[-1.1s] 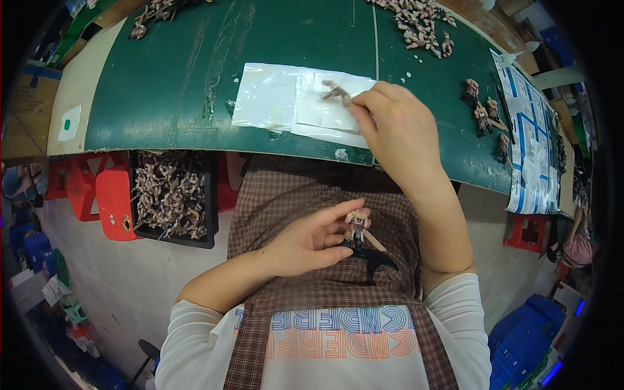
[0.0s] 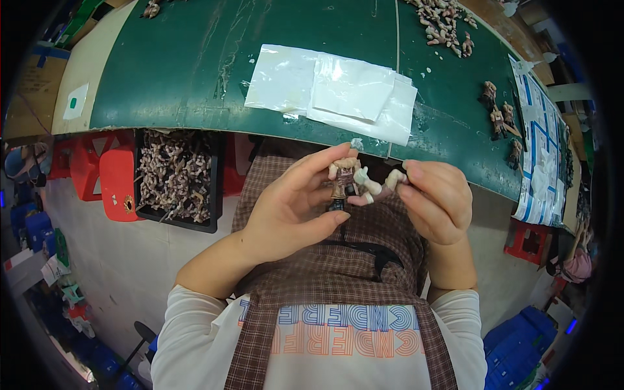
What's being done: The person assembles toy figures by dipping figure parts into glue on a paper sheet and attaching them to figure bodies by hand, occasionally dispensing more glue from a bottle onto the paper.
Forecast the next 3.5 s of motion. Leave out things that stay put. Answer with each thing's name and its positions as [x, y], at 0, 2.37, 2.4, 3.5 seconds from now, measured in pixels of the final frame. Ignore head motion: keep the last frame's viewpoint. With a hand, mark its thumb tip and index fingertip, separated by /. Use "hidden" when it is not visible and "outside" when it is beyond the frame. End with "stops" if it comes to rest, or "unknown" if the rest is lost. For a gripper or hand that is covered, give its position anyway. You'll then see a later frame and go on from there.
pink figure limb part: [376, 187] [350, 193] [351, 191] hidden
left hand: [340, 219]/[348, 142] [335, 175]/[349, 151] [335, 173]/[349, 151] [177, 165]/[157, 152]
right hand: [395, 194]/[402, 185] [367, 211]/[369, 185] [364, 211]/[368, 184] [326, 221]/[325, 201]

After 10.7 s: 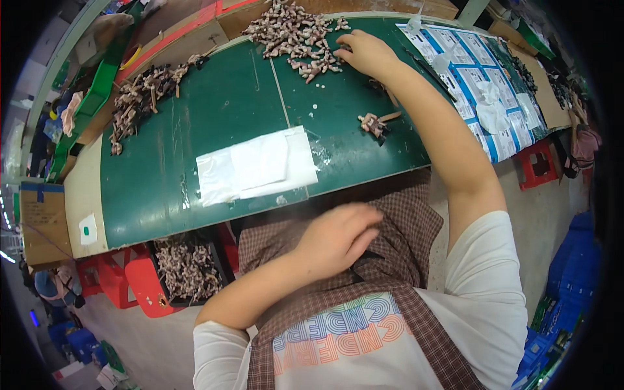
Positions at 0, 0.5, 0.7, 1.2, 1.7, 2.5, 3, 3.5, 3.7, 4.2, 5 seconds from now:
toy figure body with wooden stick: [372, 125] [377, 143] [367, 221] [312, 254] [303, 250] [275, 229] [284, 229] [284, 239] [285, 241] [274, 222] [289, 226]
pink figure limb part: [339, 62] [335, 66] [334, 68] [355, 125] [257, 159] [263, 150] [296, 241] [301, 251] [295, 260] [279, 231] [291, 231]
left hand: [368, 231]/[373, 212] [384, 159]/[370, 133] [372, 241]/[367, 196] [320, 275]/[313, 234] [309, 275]/[302, 227] [288, 250]/[274, 205] [303, 255]/[277, 202] [293, 272]/[281, 209] [286, 272]/[288, 226] [264, 227]/[274, 201] [273, 225]/[293, 208]
right hand: [349, 52]/[339, 43] [362, 70]/[352, 61] [359, 76]/[340, 63] [370, 137]/[369, 127] [283, 164]/[282, 156] [289, 161]/[286, 154] [325, 238]/[312, 230] [330, 247]/[317, 237] [332, 255]/[318, 247] [304, 233]/[292, 222] [303, 249]/[299, 211]

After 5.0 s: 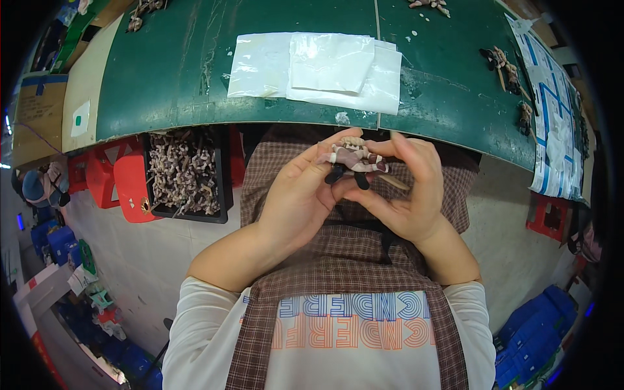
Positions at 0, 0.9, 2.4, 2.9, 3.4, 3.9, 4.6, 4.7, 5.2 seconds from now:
toy figure body with wooden stick: [349, 153] [365, 183] [170, 202] hidden hidden hidden hidden hidden hidden
pink figure limb part: [353, 161] [371, 207] hidden hidden hidden hidden hidden hidden hidden
toy figure body with wooden stick: [526, 117] [526, 117] [526, 117] [526, 117] [526, 117] [529, 118] [389, 173] [367, 171] [362, 212]
left hand: [326, 145]/[354, 133] [367, 229]/[372, 169] [168, 198]/[163, 198] [161, 172]/[145, 164] [264, 173]/[252, 145] [352, 170]/[365, 151] [348, 155]/[372, 114] [354, 185]/[361, 124] [357, 238]/[376, 188]
right hand: [353, 189]/[380, 139] [357, 220]/[397, 167] [370, 197]/[377, 157] [398, 136]/[414, 120] [509, 124]/[526, 123] [512, 136]/[515, 130] [401, 209]/[400, 195] [393, 207]/[395, 189] [443, 21]/[447, 17]

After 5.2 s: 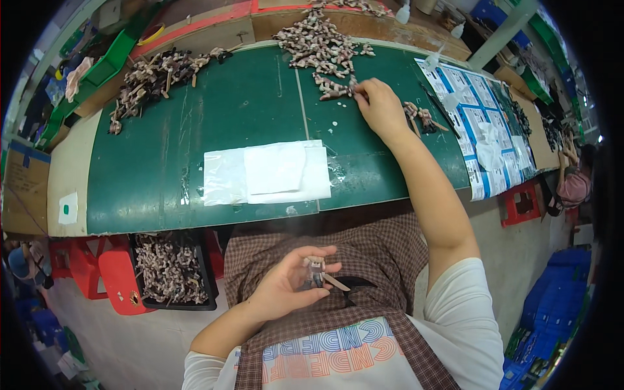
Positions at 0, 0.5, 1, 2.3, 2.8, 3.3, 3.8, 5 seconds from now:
toy figure body with wooden stick: [315, 272] [320, 264] [309, 255] [311, 252] [311, 252] [306, 245] [299, 235] [306, 243]
pink figure limb part: [352, 86] [359, 123] [344, 137] [351, 124] [278, 157] [276, 159] [294, 167] [303, 261]
left hand: [323, 293]/[326, 253] [326, 287]/[330, 246] [313, 278]/[310, 235] [311, 275]/[306, 235] [310, 274]/[304, 232] [301, 270]/[292, 222] [299, 263]/[284, 211] [282, 266]/[291, 226]
right hand: [357, 97]/[360, 92] [378, 117]/[359, 105] [367, 138]/[368, 128] [360, 136]/[362, 124] [298, 168]/[301, 161] [296, 171]/[300, 165] [316, 183]/[314, 174] [327, 261]/[318, 250]

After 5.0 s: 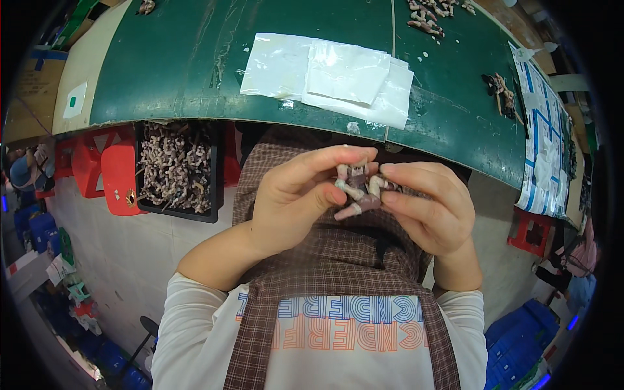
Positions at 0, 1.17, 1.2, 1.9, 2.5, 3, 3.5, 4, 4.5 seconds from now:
pink figure limb part: [362, 200] [359, 169] [357, 170] hidden hidden hidden hidden hidden hidden
toy figure body with wooden stick: [507, 101] hidden hidden hidden [502, 99] [394, 171] [345, 202] [346, 192] [352, 207]
pink figure limb part: [426, 27] [426, 27] [426, 27] [426, 27] [426, 27] [426, 27] [424, 22] [380, 55] [346, 64]
left hand: [337, 199]/[359, 149] [340, 168]/[355, 158] [340, 171]/[355, 163] [165, 179]/[153, 169] [210, 165]/[197, 144] [339, 130]/[390, 135] [349, 234]/[360, 177] [349, 219]/[360, 166] [343, 232]/[361, 184]
right hand: [384, 207]/[386, 191] [361, 187]/[367, 170] [361, 188]/[366, 171] [348, 202]/[345, 181] [515, 123]/[520, 110] [427, 190]/[424, 170] [434, 40]/[432, 25] [405, 74]/[407, 68] [369, 82]/[371, 74]

